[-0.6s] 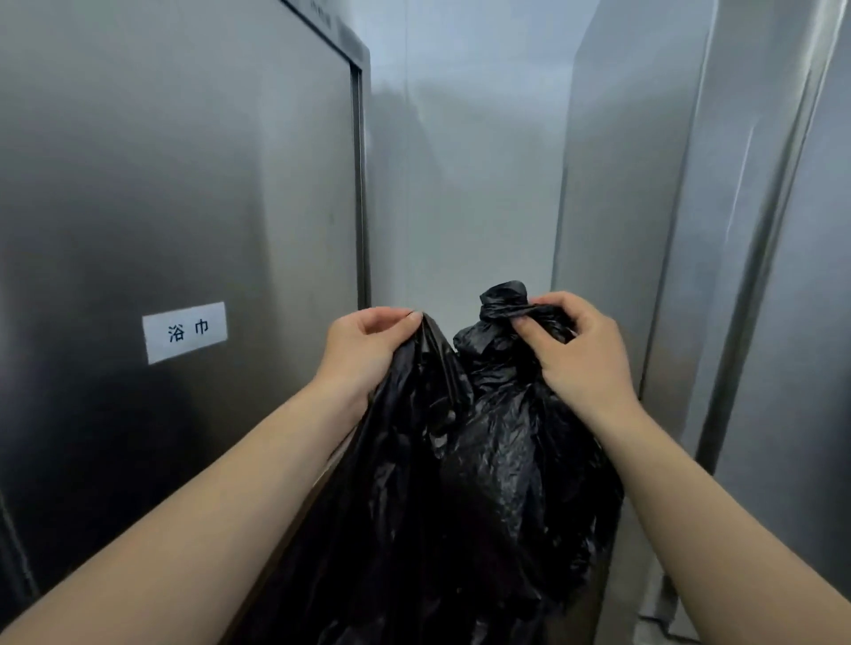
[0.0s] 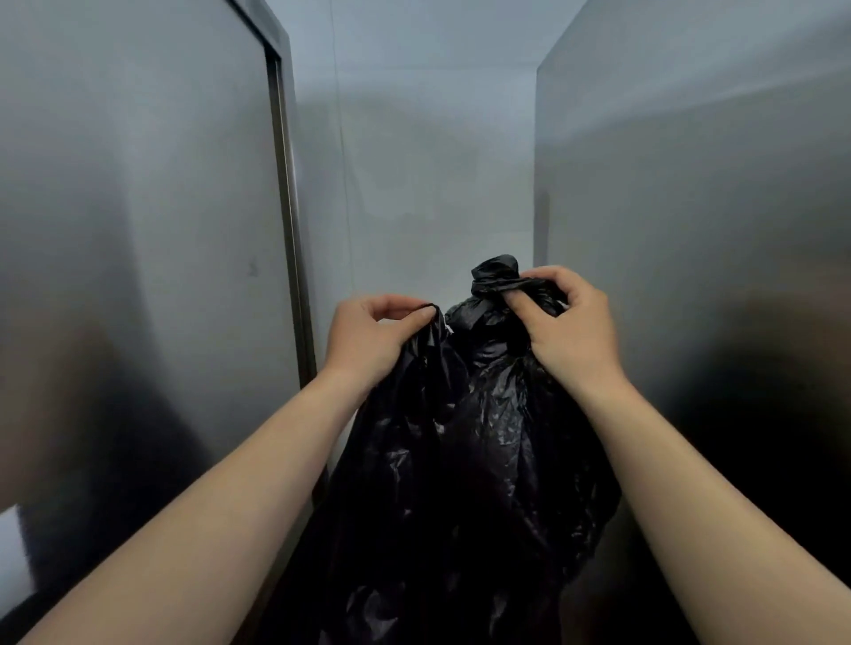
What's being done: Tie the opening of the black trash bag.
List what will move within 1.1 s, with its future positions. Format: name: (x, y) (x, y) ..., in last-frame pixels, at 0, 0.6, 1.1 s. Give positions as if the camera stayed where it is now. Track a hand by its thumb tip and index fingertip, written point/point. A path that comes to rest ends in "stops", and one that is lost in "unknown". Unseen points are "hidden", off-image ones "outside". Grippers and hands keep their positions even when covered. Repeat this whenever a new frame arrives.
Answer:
black trash bag: (459, 479) (468, 541) (460, 575)
left hand: (434, 306)/(430, 308) (418, 464)/(420, 455) (429, 519)/(422, 490)
right hand: (504, 287)/(510, 284) (481, 409)/(482, 404) (470, 486)/(491, 464)

